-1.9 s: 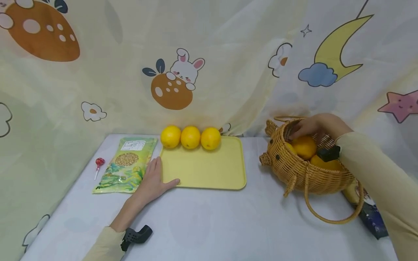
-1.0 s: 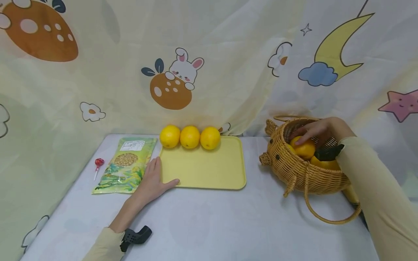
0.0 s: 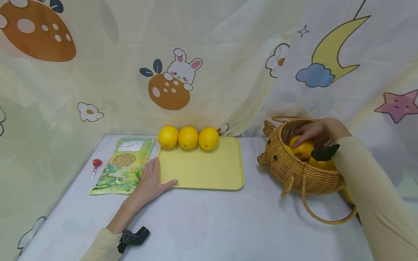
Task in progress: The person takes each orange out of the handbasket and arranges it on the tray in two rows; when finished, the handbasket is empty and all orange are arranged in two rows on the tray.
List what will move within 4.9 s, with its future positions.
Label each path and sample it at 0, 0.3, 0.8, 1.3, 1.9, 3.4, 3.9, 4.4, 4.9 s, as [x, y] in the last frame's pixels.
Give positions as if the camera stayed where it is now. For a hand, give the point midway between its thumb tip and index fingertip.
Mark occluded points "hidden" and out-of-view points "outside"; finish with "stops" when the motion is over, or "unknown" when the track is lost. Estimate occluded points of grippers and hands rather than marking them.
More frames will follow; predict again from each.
orange: [301, 147] [305, 145] [299, 127] [252, 125] [206, 148] [229, 135] stops
right hand: [296, 142] [298, 139] [298, 119] [251, 114] [207, 137] [230, 130] [230, 132] [230, 132] [226, 120]

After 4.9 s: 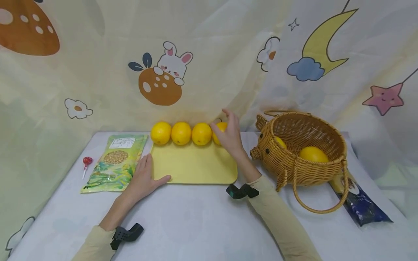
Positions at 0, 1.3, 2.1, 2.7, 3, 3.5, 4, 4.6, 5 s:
orange: [280, 143] [280, 143] [280, 143] [280, 143] [280, 143] [283, 147] [283, 147] [287, 138] [312, 113]
right hand: [219, 116] [280, 138] [281, 129] [273, 137] [270, 140] [273, 142] [272, 140] [282, 131] [316, 103]

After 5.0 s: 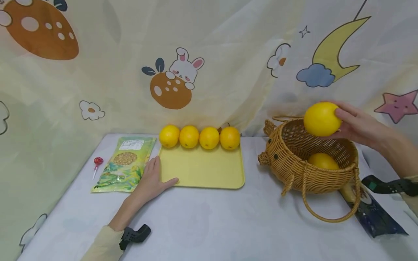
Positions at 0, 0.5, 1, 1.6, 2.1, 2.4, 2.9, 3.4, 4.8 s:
orange: [323, 119] [323, 124] [272, 158] [227, 160] [196, 148] [175, 138] [171, 146] [169, 149] [163, 154]
right hand: [327, 109] [333, 113] [277, 148] [231, 150] [196, 139] [176, 131] [168, 141] [165, 143] [166, 147]

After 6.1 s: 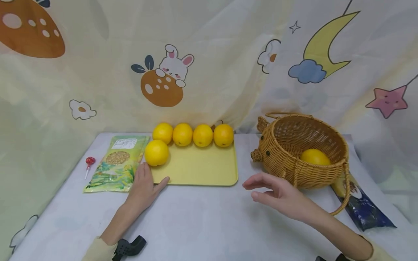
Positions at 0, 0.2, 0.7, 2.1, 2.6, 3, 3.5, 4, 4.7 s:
orange: hidden hidden hidden hidden hidden hidden [294, 146] [304, 131] [260, 156]
right hand: [251, 190] [261, 183] [287, 131] unknown

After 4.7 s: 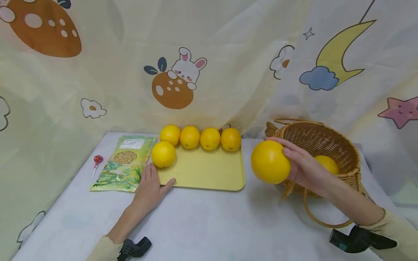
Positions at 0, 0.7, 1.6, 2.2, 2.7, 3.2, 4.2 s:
orange: [271, 162] [235, 171] [205, 147] [192, 147] [188, 154] stops
right hand: [277, 145] [237, 161] [207, 139] [194, 140] [187, 147] [185, 150] [192, 153]

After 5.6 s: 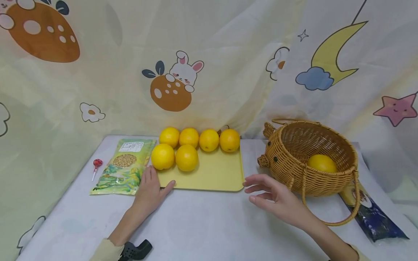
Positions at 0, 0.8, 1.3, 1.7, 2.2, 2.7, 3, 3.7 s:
right hand: [250, 190] [274, 185] [290, 180] [300, 138] [310, 153] [316, 156] [309, 162] [310, 168]

